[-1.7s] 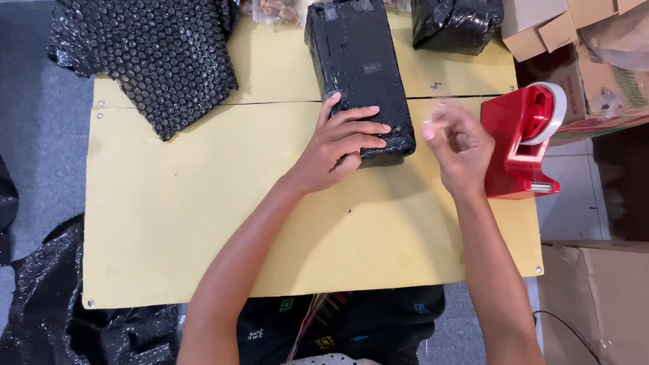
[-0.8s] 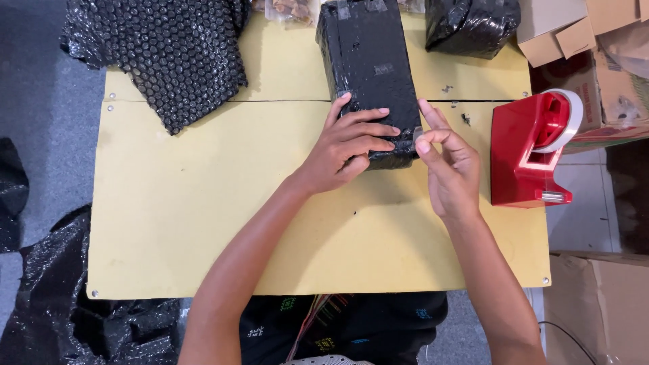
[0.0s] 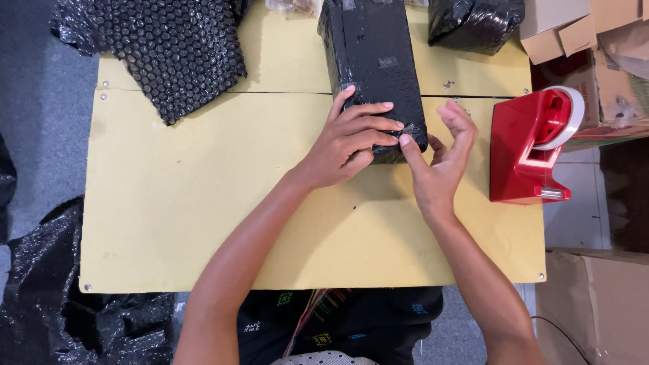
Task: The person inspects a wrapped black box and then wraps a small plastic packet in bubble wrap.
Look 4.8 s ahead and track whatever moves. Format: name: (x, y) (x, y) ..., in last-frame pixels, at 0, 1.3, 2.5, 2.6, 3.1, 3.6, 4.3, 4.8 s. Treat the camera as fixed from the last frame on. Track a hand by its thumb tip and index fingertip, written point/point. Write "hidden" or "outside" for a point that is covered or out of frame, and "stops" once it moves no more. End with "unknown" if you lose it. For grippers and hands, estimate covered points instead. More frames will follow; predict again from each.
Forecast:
black plastic-wrapped box: (373, 75) (374, 73) (375, 74) (375, 75) (374, 75) (374, 74) (379, 70) (389, 69)
left hand: (371, 138)/(398, 144) (369, 138)/(368, 138) (365, 131)/(373, 127) (364, 130)/(369, 131) (366, 139)/(369, 134) (359, 141)/(349, 121) (357, 133)/(369, 129) (363, 134)/(370, 129)
right hand: (401, 136)/(444, 111) (409, 141)/(411, 122) (405, 144)/(394, 134) (406, 143)/(395, 134) (390, 147)/(385, 136) (392, 147)/(384, 137) (392, 148)/(383, 136) (465, 147)/(461, 146)

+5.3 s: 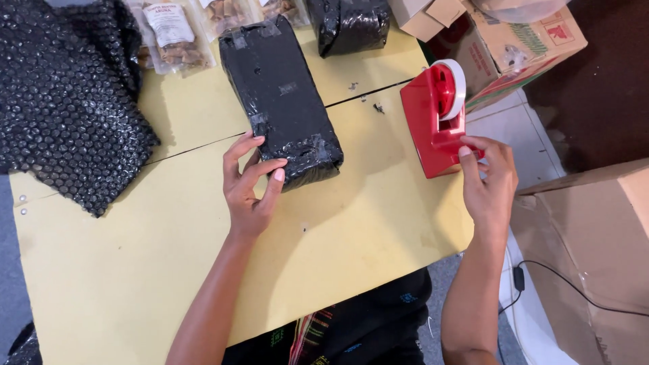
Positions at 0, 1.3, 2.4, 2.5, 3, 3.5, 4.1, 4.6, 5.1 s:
black plastic-wrapped box: (281, 101) (284, 102) (271, 113) (268, 114) (266, 113) stops
piece of clear tape: hidden (470, 166) (327, 135) (318, 134) (290, 168) (278, 168) (278, 164) stops
left hand: (281, 168)/(283, 162) (280, 169)/(284, 164) (272, 174)/(263, 153) (272, 175)/(259, 156) (270, 175)/(266, 172) (269, 175)/(265, 171) (271, 173)/(270, 161) (273, 173)/(276, 159) (272, 177)/(274, 156)
right hand: (465, 149)/(466, 139) (466, 172)/(469, 170) (330, 133)/(334, 126) (319, 135)/(323, 130) (300, 169)/(300, 163) (281, 170)/(281, 158) (281, 166)/(284, 157) (282, 162)/(302, 117) (283, 166)/(303, 123)

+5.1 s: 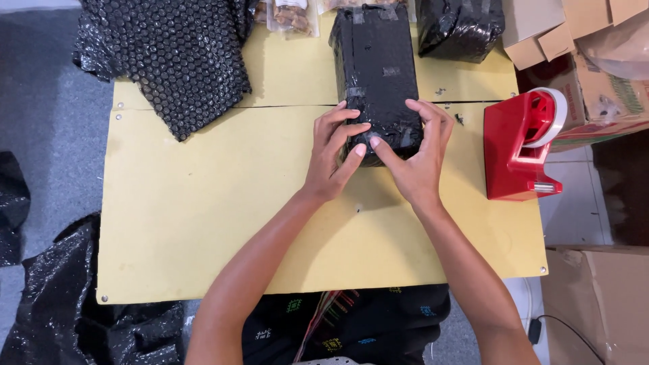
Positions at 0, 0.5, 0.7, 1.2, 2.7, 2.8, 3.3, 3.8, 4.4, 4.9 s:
black plastic-wrapped box: (376, 81) (378, 83) (378, 84) (379, 86) (348, 104) (351, 105) (354, 97) (357, 95) (361, 104) (367, 103)
left hand: (363, 145)/(369, 127) (372, 147)/(367, 127) (372, 148)/(367, 125) (362, 141)/(362, 126) (314, 136)/(315, 112) (306, 138)/(270, 92) (276, 132)/(268, 124) (285, 122)/(271, 92) (336, 147)/(330, 103) (286, 100)/(276, 101)
right hand: (373, 139)/(408, 103) (392, 141)/(408, 115) (415, 130)/(419, 114) (418, 123)/(426, 106) (414, 132)/(419, 107) (407, 144)/(440, 99) (415, 147)/(427, 139) (429, 116)/(437, 90) (352, 152)/(362, 99) (477, 74)/(481, 83)

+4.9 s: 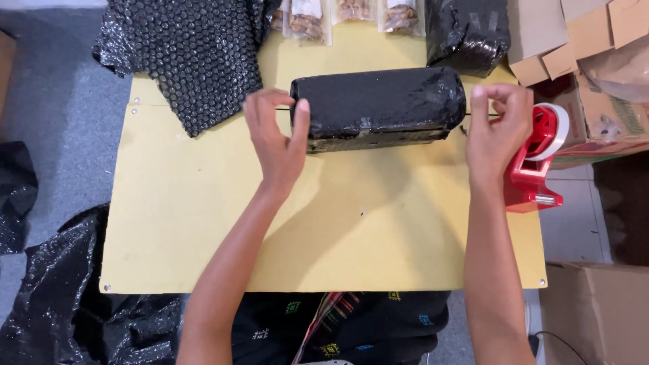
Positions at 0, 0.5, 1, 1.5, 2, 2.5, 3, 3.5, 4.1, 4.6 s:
left hand: (301, 102)/(291, 102) (301, 80)/(291, 100) (301, 79)/(288, 101) (286, 80)/(283, 110) (300, 85)/(291, 108) (295, 87)/(281, 113) (302, 91)/(292, 110) (294, 95)/(290, 116) (288, 96)/(280, 91) (290, 103)/(286, 97)
right hand: (483, 87)/(487, 96) (455, 76)/(461, 94) (450, 72)/(460, 95) (458, 85)/(460, 91) (458, 90)/(460, 91) (459, 94)/(460, 93) (472, 95)/(472, 90) (462, 103)/(454, 121) (461, 108)/(455, 111) (459, 111)/(459, 120)

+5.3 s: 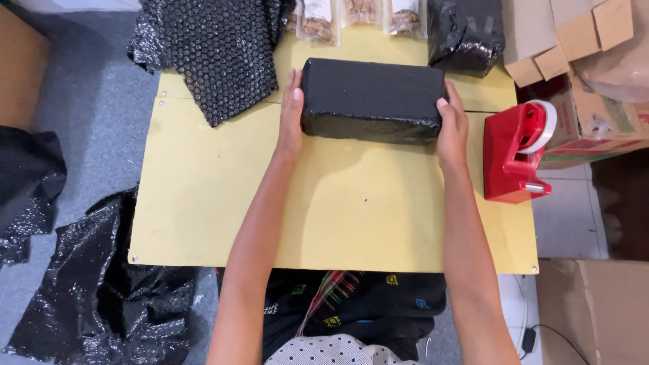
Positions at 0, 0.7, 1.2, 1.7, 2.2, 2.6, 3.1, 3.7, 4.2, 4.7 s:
black plastic-wrapped box: (372, 100) (381, 100) (379, 103) (378, 102) (383, 102) (386, 116) (385, 116) (381, 119) stops
left hand: (299, 90)/(301, 69) (337, 113)/(311, 73) (351, 121)/(349, 101) (379, 129)/(375, 111) (321, 96)/(309, 74) (355, 127)/(353, 100) (361, 124)/(360, 102) (362, 87)/(352, 90) (363, 89)/(356, 90) (412, 116)/(429, 91)
right hand: (440, 104)/(444, 82) (382, 122)/(422, 83) (399, 125)/(410, 101) (423, 130)/(413, 103) (452, 105)/(455, 83) (417, 124)/(423, 93) (422, 112)/(421, 99) (425, 109)/(420, 99) (450, 98)/(454, 79) (458, 97)/(450, 89)

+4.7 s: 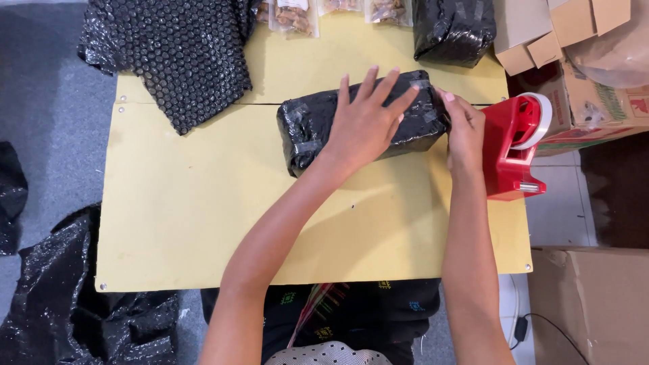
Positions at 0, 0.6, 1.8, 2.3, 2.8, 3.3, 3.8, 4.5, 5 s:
black plastic-wrapped box: (363, 122) (364, 126) (353, 115) (356, 112) (350, 111) (361, 109) (353, 109) (366, 111) (358, 109)
left hand: (398, 117)/(415, 90) (406, 125)/(436, 89) (348, 154)/(383, 92) (406, 142)/(407, 104) (441, 130)/(444, 117) (326, 86)/(306, 49) (291, 113)/(270, 90) (295, 113)/(278, 76) (313, 115)/(267, 98)
right hand: (447, 94)/(437, 85) (456, 106)/(448, 94) (405, 160)/(411, 109) (405, 150)/(433, 98) (416, 155)/(432, 132) (457, 102)/(448, 93) (412, 112)/(420, 81) (457, 98)/(425, 92) (428, 142)/(432, 95)

